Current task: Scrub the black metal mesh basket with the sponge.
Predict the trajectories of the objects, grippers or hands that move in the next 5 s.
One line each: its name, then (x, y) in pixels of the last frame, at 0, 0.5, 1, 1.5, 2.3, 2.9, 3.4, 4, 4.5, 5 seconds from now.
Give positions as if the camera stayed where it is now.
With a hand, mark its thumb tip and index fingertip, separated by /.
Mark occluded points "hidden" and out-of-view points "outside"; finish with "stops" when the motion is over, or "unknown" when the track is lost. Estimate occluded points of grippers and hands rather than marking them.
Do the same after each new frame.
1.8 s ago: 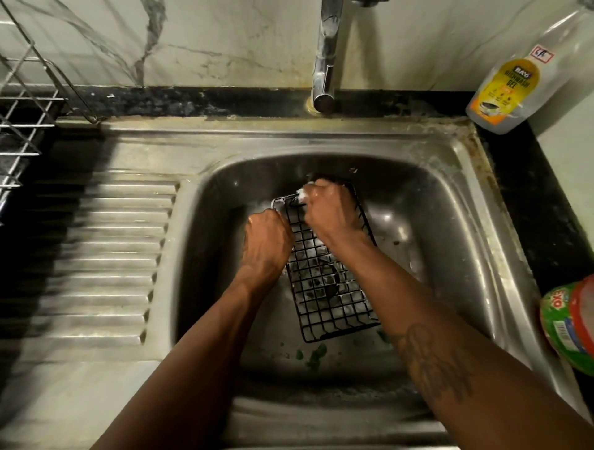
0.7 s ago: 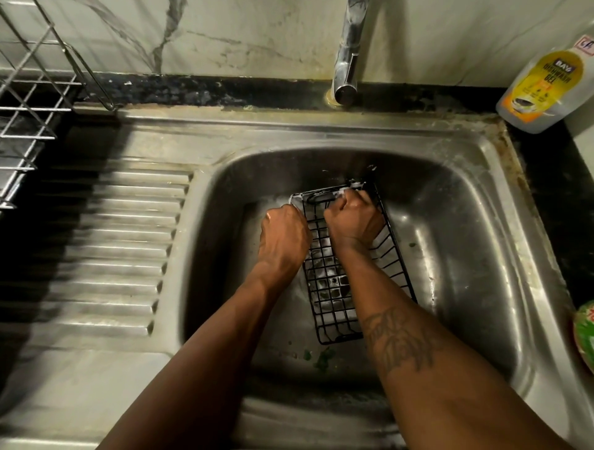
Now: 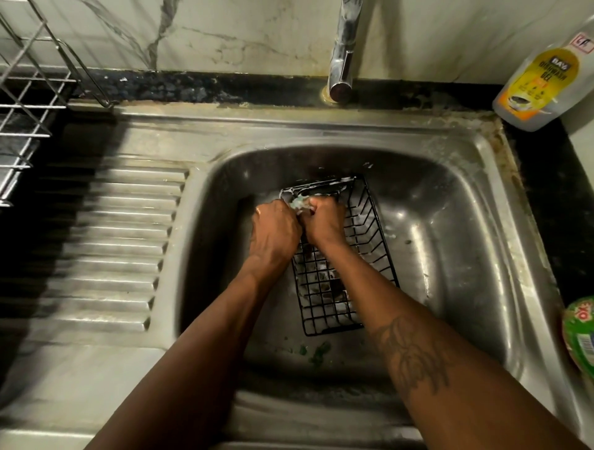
small soapy green sponge: (300, 204) (315, 197) (336, 186) (301, 201) (296, 202) (322, 204) (328, 199) (333, 190) (331, 210) hidden
right hand: (299, 210)/(296, 213) (322, 201)/(321, 197) (329, 191)/(334, 187) (294, 204)/(294, 204) (300, 218)/(294, 217) (332, 205)/(325, 203) (322, 205)/(328, 202) (330, 199)/(323, 199) (344, 214)/(340, 214) (346, 216)/(340, 213)

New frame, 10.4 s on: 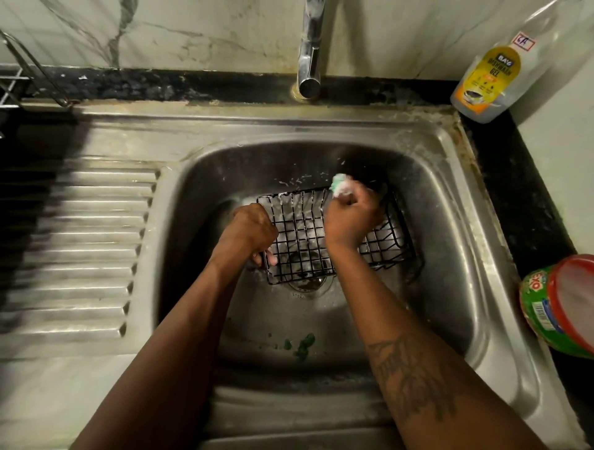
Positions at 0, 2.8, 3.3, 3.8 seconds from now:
small soapy green sponge: (341, 185) (337, 208) (300, 227) (295, 215)
right hand: (335, 197)/(338, 180) (341, 209)/(353, 205) (300, 234)/(296, 228) (294, 219)/(285, 223)

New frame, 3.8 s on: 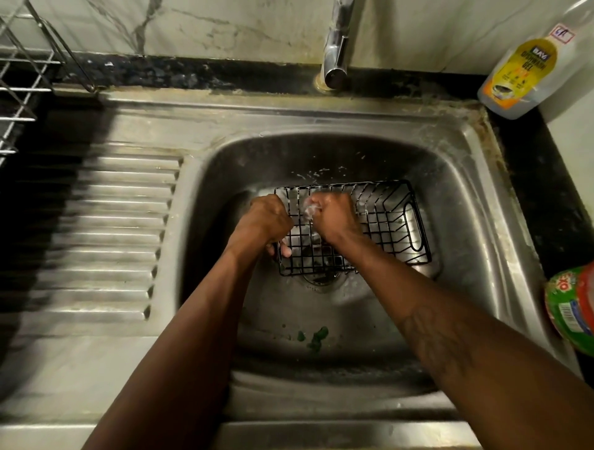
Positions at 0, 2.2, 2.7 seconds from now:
small soapy green sponge: (312, 208) (328, 246) (333, 261)
right hand: (311, 213)/(301, 215) (337, 260)/(328, 255) (337, 265)/(329, 260)

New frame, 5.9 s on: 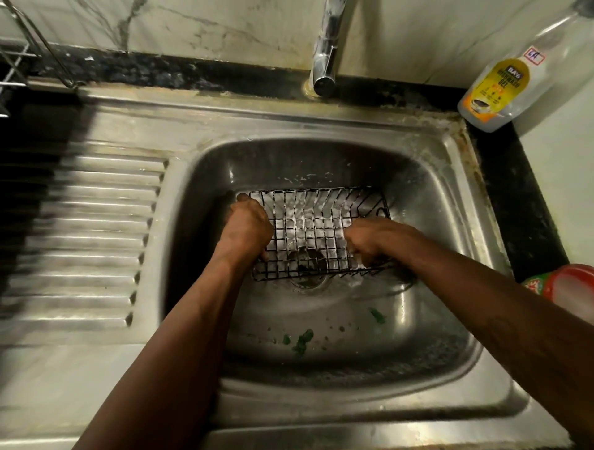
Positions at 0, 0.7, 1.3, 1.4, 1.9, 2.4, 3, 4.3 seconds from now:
black wire mesh basket: (320, 232) (320, 251) (325, 264) (334, 257) (340, 258) (340, 257) (341, 258) (343, 253)
small soapy green sponge: (348, 225) (340, 209) (314, 185) (300, 191) (292, 191) (311, 186) (316, 175) (353, 177)
left hand: (280, 230)/(264, 235) (299, 201)/(276, 213) (299, 218)/(294, 226) (294, 222)/(292, 231) (291, 214)/(286, 228) (287, 216)/(280, 227) (288, 218)/(283, 230) (284, 220)/(285, 228)
right hand: (366, 258)/(362, 250) (348, 212)/(336, 204) (313, 194)/(310, 180) (304, 197)/(297, 184) (305, 194)/(299, 187) (311, 190)/(306, 186) (320, 182)/(316, 164) (351, 181)/(350, 179)

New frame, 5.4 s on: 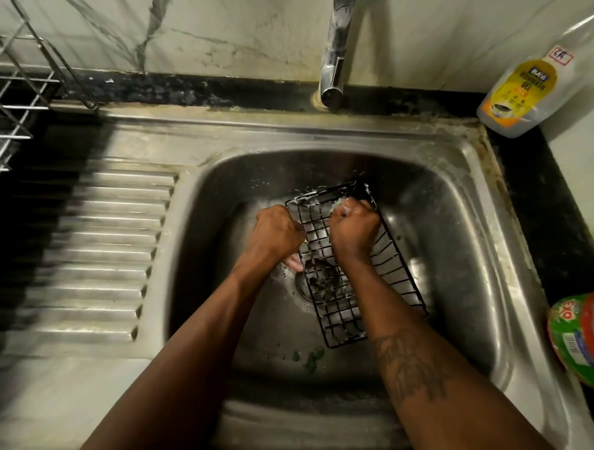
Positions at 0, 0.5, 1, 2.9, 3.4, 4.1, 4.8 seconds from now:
black wire mesh basket: (353, 264) (353, 263) (348, 262) (351, 263) (346, 265) (347, 269) (322, 265)
small soapy green sponge: (345, 206) (344, 196) (340, 198) (349, 190) (347, 183) (339, 204) (346, 176)
left hand: (295, 227)/(294, 236) (296, 222)/(295, 233) (291, 227)/(288, 237) (294, 230)/(288, 238) (288, 229)/(288, 242) (291, 229)/(291, 239) (279, 229)/(280, 245)
right hand: (346, 207)/(339, 211) (339, 204)/(342, 194) (336, 202)/(336, 193) (350, 190)/(351, 184) (354, 194)/(350, 184) (340, 218)/(339, 215) (354, 189)/(350, 171)

